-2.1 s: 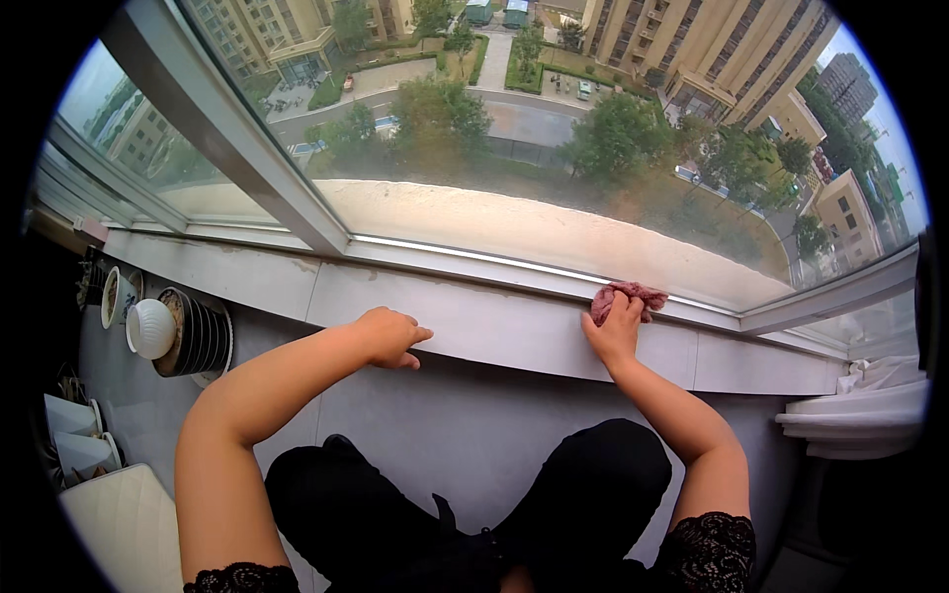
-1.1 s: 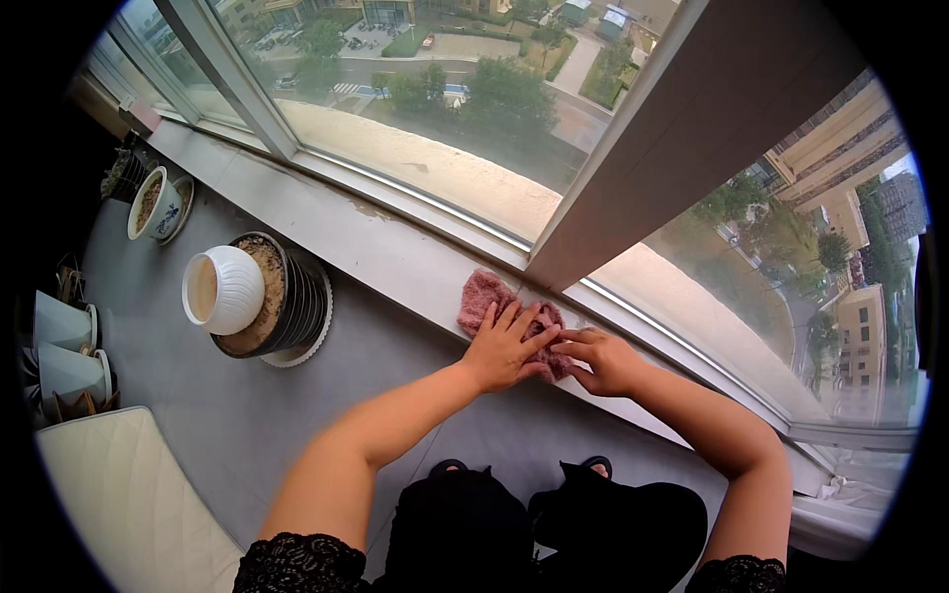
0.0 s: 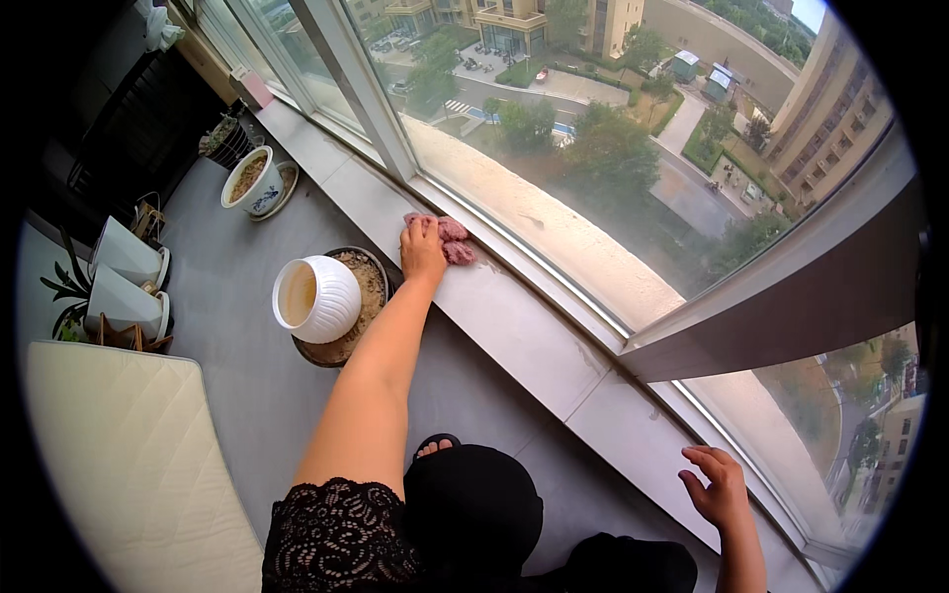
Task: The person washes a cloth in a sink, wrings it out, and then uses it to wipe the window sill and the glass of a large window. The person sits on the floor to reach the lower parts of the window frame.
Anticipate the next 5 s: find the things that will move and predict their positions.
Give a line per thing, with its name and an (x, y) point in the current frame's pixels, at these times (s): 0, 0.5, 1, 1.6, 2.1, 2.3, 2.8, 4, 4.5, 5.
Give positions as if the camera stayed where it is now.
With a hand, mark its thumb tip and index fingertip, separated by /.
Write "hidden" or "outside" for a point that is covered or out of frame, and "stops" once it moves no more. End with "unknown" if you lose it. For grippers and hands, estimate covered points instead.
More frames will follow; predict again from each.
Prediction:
pink cleaning cloth: (440, 239) (418, 253) (433, 227) (451, 199) (420, 189) (416, 195) (540, 290) (600, 352) (610, 360) (611, 358)
left hand: (437, 242)/(430, 220) (431, 271)/(420, 252) (444, 244)/(432, 232) (444, 216)/(441, 193) (422, 197)/(417, 190) (420, 197)/(413, 188) (551, 310)/(545, 286) (592, 357)/(610, 336) (610, 351)/(625, 333) (611, 368)/(622, 354)
right hand: (685, 477)/(689, 456) (683, 461)/(690, 437) (669, 459)/(674, 434) (666, 463)/(670, 436) (685, 483)/(692, 457) (654, 430)/(657, 407) (660, 362)/(660, 349) (737, 366)/(721, 345) (728, 356)/(713, 332) (739, 395)/(758, 384)

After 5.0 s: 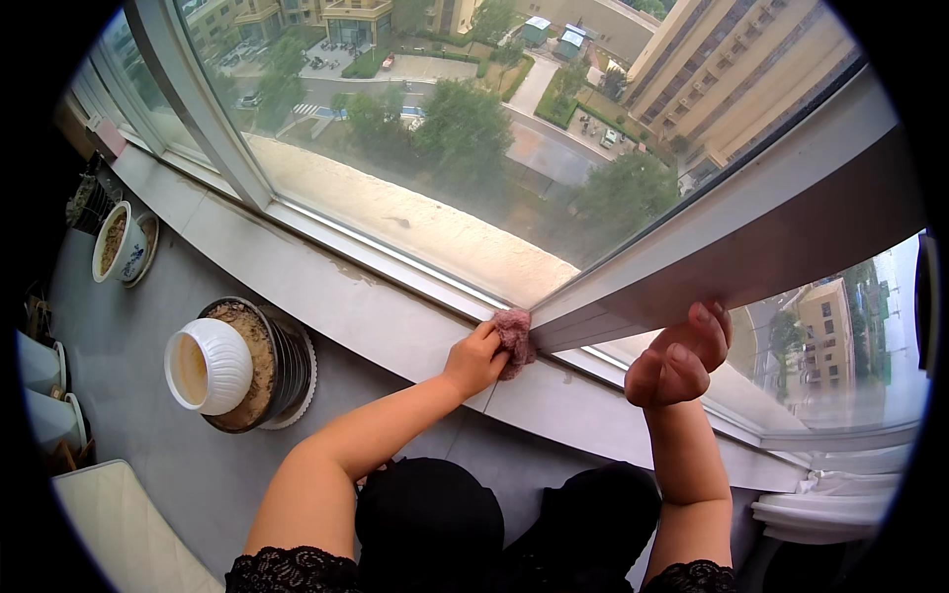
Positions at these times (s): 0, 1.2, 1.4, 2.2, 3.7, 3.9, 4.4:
pink cleaning cloth: (510, 341) hidden (887, 137) hidden hidden hidden hidden
right hand: (656, 359)/(674, 349) (720, 365)/(755, 351) (738, 387)/(771, 368) (804, 309)/(845, 290) (807, 271)/(848, 253) (801, 260)/(833, 242) (799, 248)/(830, 238)

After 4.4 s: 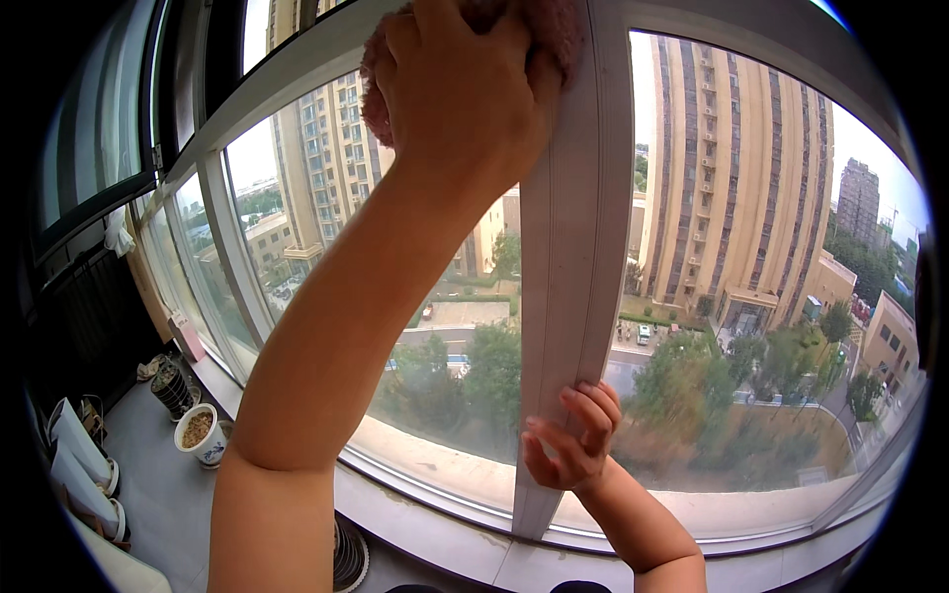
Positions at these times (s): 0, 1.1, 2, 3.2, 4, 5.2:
pink cleaning cloth: (472, 52) (392, 61) (524, 505) (492, 433) (384, 303) (399, 473)
left hand: (548, 64)/(525, 38) outside (524, 503)/(517, 477) (521, 459)/(529, 432) (403, 324)/(374, 291) (401, 460)/(399, 456)
right hand: (536, 434)/(536, 424) (559, 458)/(578, 429) (611, 446)/(625, 410) (597, 442)/(618, 415) (597, 441)/(614, 417) (600, 424)/(599, 400)

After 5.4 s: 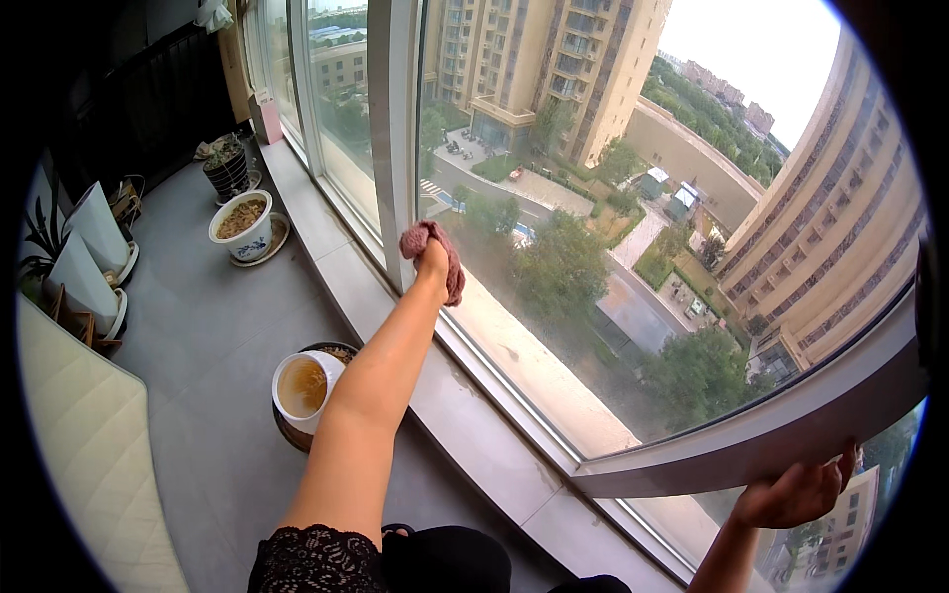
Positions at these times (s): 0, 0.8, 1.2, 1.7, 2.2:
pink cleaning cloth: (434, 256) (463, 281) (402, 158) outside hidden
left hand: (434, 229)/(447, 233) (494, 290)/(480, 265) (421, 156)/(417, 166) outside unknown
right hand: (800, 466)/(825, 438) (798, 476)/(818, 439) (792, 477)/(816, 458) (772, 490)/(787, 478) (763, 488)/(778, 472)

